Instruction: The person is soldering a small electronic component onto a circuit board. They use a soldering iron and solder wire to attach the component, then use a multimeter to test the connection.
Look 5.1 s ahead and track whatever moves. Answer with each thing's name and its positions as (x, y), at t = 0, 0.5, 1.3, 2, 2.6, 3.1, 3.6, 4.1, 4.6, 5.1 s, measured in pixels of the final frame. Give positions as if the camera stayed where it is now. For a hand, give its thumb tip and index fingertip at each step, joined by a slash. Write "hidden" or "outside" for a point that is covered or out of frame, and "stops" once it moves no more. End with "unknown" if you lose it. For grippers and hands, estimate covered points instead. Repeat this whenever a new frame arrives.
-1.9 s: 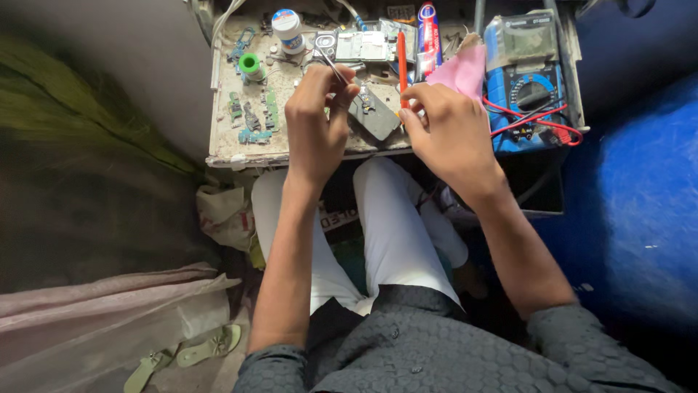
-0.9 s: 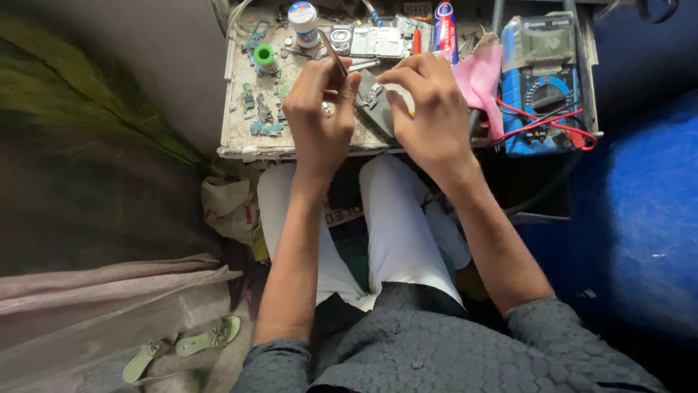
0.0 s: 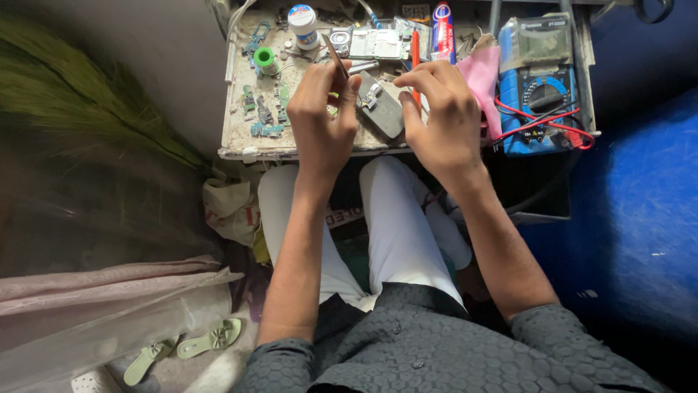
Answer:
metal tweezers: (338, 62) hidden hidden (375, 72) (384, 54) (386, 66) (379, 50) (377, 60) stops
blue-handled soldering iron: hidden hidden hidden hidden hidden hidden (156, 138) (348, 73) (343, 77) (349, 85)
left hand: (357, 74)/(352, 69) (376, 77)/(377, 63) (360, 84)/(363, 79) (115, 55)/(79, 45) (100, 74)/(75, 68) (53, 59)/(33, 54) (185, 116)/(176, 100) (373, 86)/(360, 51) (371, 85)/(357, 50) (376, 84)/(364, 56)
right hand: (407, 99)/(403, 85) (336, 73)/(329, 50) (357, 72)/(361, 63) (366, 66)/(372, 57) (378, 60)/(386, 55) (381, 67)/(389, 69) (372, 59)/(380, 60) (372, 75)/(379, 68) (379, 65)/(358, 32) (373, 70)/(338, 55)

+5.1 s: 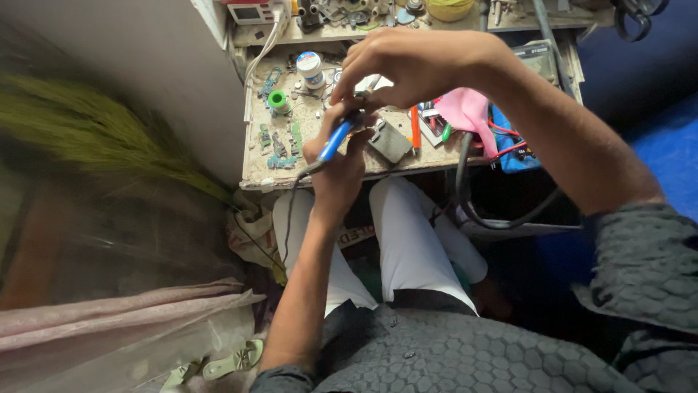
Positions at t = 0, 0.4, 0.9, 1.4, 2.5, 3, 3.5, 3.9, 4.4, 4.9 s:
metal tweezers: (366, 102) (365, 101) (364, 111) (359, 100) (367, 116) (361, 111) (362, 105) (361, 103) (359, 101) (364, 105)
blue-handled soldering iron: (345, 127) (347, 115) (320, 67) (324, 71) hidden (373, 80) (372, 73) (372, 63) (366, 58) (378, 61)
left hand: (371, 124)/(357, 100) (365, 124)/(336, 81) (366, 122)/(347, 101) (365, 120)/(357, 126) (360, 86)/(366, 94) (357, 74)/(359, 68) (356, 73)/(364, 68) (367, 71)/(362, 70) (356, 65)/(357, 60) (373, 68)/(368, 65)
right hand: (366, 113)/(333, 102) (375, 93)/(311, 87) (366, 48)/(337, 46) (363, 115)/(351, 88) (381, 112)/(384, 103) (370, 96)/(363, 56) (368, 91)/(370, 56) (372, 82)/(379, 56) (371, 98)/(381, 82) (338, 119)/(346, 113)

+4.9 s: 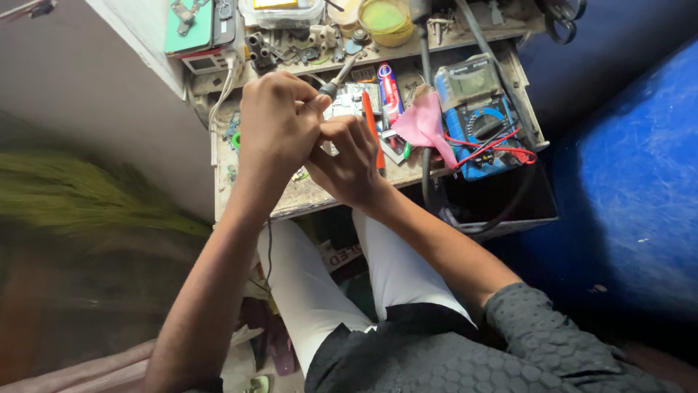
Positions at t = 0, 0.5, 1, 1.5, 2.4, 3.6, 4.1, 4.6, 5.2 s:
metal tweezers: (321, 133) (326, 137) (321, 131) (310, 128) (318, 138) (310, 134) stops
blue-handled soldering iron: (326, 93) (355, 217) (482, 157) (421, 140) (416, 159) (402, 176) (388, 196) (392, 191) (393, 187)
left hand: (323, 99)/(318, 97) (330, 108)/(320, 111) (334, 130)/(327, 126) (316, 132)/(310, 125) (323, 152)/(319, 135) (320, 150)/(312, 141) (322, 151)/(314, 143) (320, 152)/(312, 145) (317, 155)/(314, 144)
right hand: (300, 149)/(304, 143) (343, 240)/(361, 241) (510, 136)/(458, 109) (411, 135)/(394, 115) (379, 148)/(387, 137) (367, 162)/(377, 157) (355, 181)/(364, 170) (358, 176)/(367, 168) (360, 173)/(369, 165)

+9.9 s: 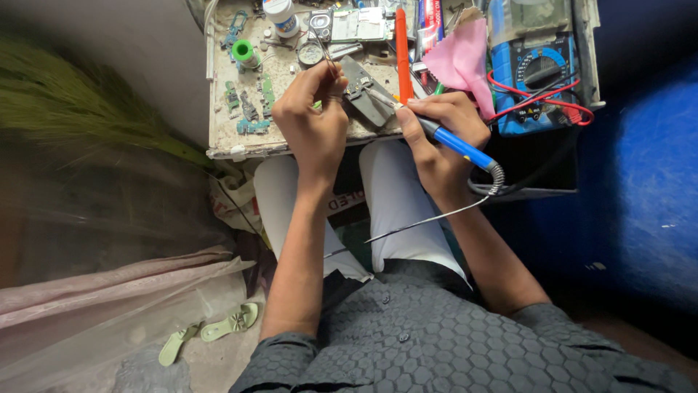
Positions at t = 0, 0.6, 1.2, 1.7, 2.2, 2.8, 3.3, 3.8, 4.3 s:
metal tweezers: (326, 56) (308, 62) (320, 59) (327, 45) (330, 41) (339, 42) (343, 42) (345, 39) hidden
blue-handled soldering iron: (440, 132) (440, 133) (441, 134) (440, 135) (441, 131) (436, 123) (439, 122) (436, 124) (431, 120)
left hand: (341, 76)/(335, 66) (333, 68)/(332, 66) (335, 66)/(333, 63) (344, 59)/(338, 53) (346, 58)/(344, 53) (345, 67)/(345, 53) (345, 70)/(347, 52) (346, 67)/(348, 51) (344, 80)/(352, 47)

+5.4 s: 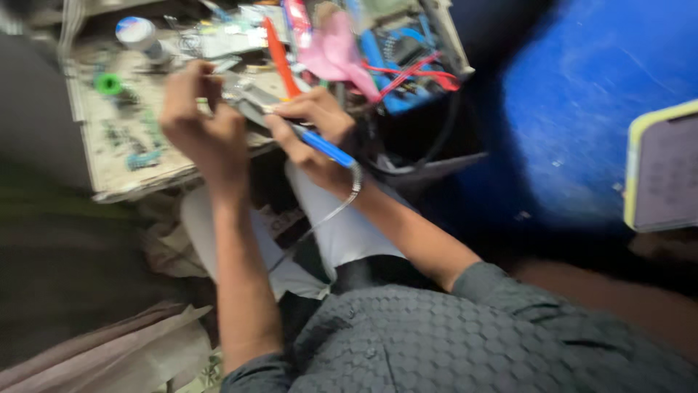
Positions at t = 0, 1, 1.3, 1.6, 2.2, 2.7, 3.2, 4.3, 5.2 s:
metal tweezers: (209, 72) (200, 50) (197, 50) (199, 48) (203, 59) (200, 49) stops
blue-handled soldering iron: (308, 136) (316, 125) (314, 124) (317, 124) (318, 124) (324, 121) stops
right hand: (276, 119)/(283, 109) (279, 110)/(284, 100) (279, 109)/(283, 98) (278, 108)/(286, 100) (278, 107)/(285, 99) (285, 103)/(291, 97) stops

